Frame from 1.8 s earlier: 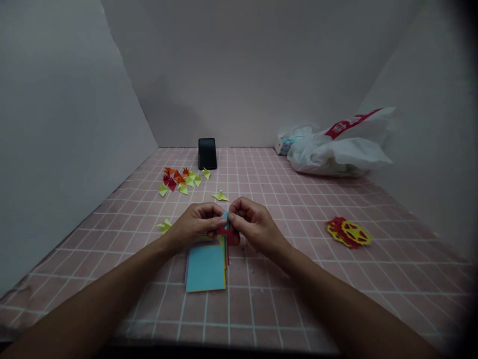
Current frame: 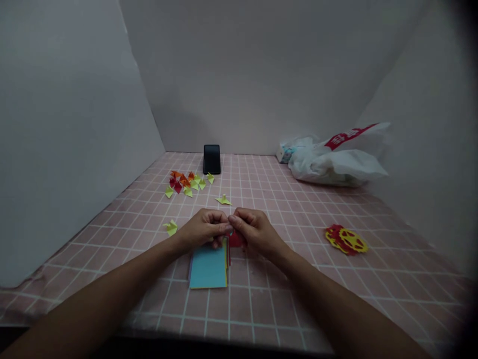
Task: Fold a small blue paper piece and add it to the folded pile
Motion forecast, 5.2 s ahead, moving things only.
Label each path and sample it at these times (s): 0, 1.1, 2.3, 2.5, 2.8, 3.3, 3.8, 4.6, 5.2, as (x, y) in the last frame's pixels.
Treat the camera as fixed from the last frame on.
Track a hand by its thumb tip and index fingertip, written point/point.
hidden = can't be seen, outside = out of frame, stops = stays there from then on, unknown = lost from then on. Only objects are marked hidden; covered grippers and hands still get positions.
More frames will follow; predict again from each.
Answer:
small blue origami crane: (230, 228) (231, 219) (230, 214) (230, 216) (228, 218) (228, 225) (227, 225) (228, 218) (229, 219)
left hand: (236, 227)/(224, 233) (235, 220)/(224, 230) (232, 218)/(226, 215) (228, 218)/(226, 216) (226, 217)/(226, 213) (227, 219)/(227, 218) (227, 216)/(226, 220) (226, 216)/(223, 213) (226, 218)/(227, 215)
right hand: (228, 217)/(240, 232) (232, 208)/(237, 225) (233, 219)/(237, 226) (232, 220)/(235, 227) (230, 221)/(233, 227) (229, 221)/(231, 222) (232, 222)/(231, 222) (232, 214)/(234, 218) (230, 217)/(233, 223)

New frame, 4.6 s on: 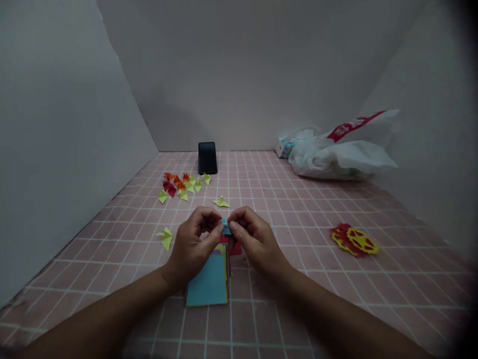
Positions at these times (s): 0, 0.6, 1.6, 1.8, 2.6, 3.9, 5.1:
left hand: (223, 225)/(220, 222) (223, 227)/(224, 224) (223, 229)/(223, 230) (224, 229)/(223, 227) (224, 230)/(222, 224) (227, 225)/(224, 229) (226, 229)/(221, 240)
right hand: (229, 223)/(232, 227) (227, 225)/(232, 233) (225, 231)/(229, 237) (226, 229)/(229, 235) (228, 228)/(229, 235) (225, 226)/(231, 236) (231, 220)/(234, 234)

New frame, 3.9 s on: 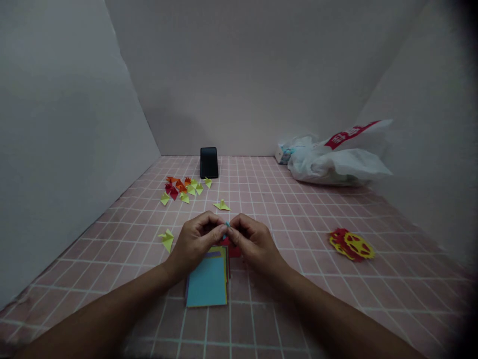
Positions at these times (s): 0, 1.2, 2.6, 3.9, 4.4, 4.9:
left hand: (227, 227)/(224, 231) (227, 231)/(222, 242) (222, 226)/(221, 228) (225, 224)/(227, 226) (225, 224)/(224, 229) (228, 231)/(225, 230)
right hand: (226, 228)/(231, 238) (231, 222)/(234, 236) (231, 227)/(228, 228) (237, 227)/(232, 230) stops

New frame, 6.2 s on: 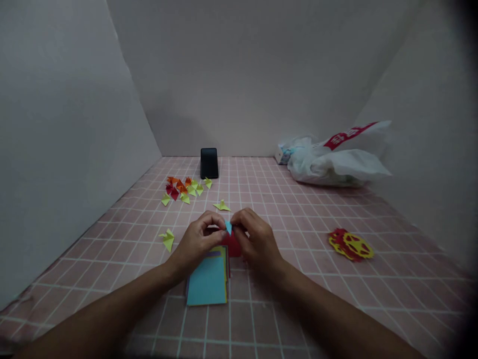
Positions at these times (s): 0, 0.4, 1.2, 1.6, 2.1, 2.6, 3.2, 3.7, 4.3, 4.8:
left hand: (226, 232)/(224, 232) (227, 231)/(224, 231) (225, 225)/(222, 225) (223, 225)/(220, 227) (224, 231)/(222, 230) (221, 225)/(218, 224) (222, 223)/(220, 222) (225, 227)/(222, 220) (230, 232)/(228, 220) (225, 227)/(223, 224)
right hand: (238, 226)/(234, 232) (237, 226)/(234, 230) (231, 228)/(228, 228) (229, 226)/(228, 229) (236, 221)/(235, 228) (234, 217)/(235, 219) (230, 225)/(227, 228) (233, 224)/(230, 229) (234, 224)/(230, 228) (230, 227)/(226, 222)

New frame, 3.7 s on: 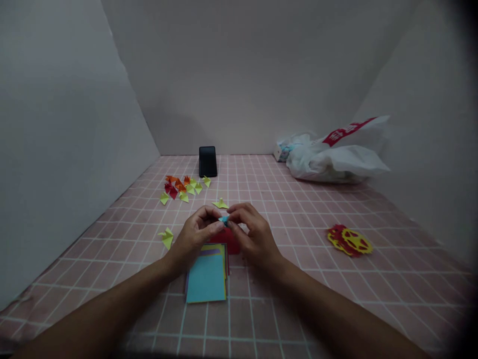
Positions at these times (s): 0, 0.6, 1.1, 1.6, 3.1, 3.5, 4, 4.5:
left hand: (224, 224)/(220, 218) (228, 230)/(226, 218) (224, 224)/(221, 221) (226, 227)/(224, 224) (220, 216)/(219, 224) (223, 220)/(220, 220) (224, 219)/(221, 224) (218, 215)/(215, 212)

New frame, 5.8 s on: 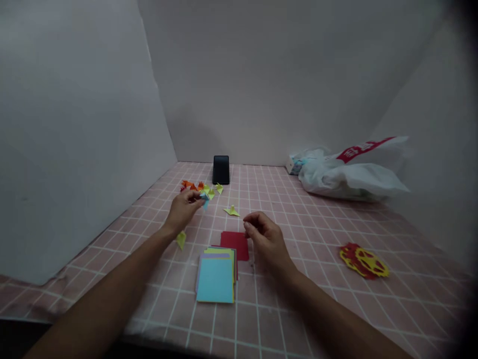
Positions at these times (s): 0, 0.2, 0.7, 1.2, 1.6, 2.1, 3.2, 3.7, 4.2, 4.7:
small blue origami crane: (205, 200) (193, 202) (191, 205) stops
yellow origami crane: (181, 239) (181, 239) (181, 239) (181, 239) (181, 239) (184, 236) (216, 216) (236, 229) stops
left hand: (204, 200)/(204, 201) (192, 201)/(192, 201) (187, 205)/(190, 206) (186, 199)/(187, 195) (175, 227)/(173, 224) (181, 233)/(183, 233) (212, 216)/(216, 208) (236, 229)/(236, 217) (235, 226)/(234, 229) (233, 223)/(234, 224)
right hand: (246, 223)/(244, 224) (246, 223)/(245, 225) (245, 224)/(245, 227) (246, 223)/(245, 226) (248, 220)/(246, 223) (248, 220)/(248, 223) (244, 224)/(242, 224) (238, 230)/(240, 234) stops

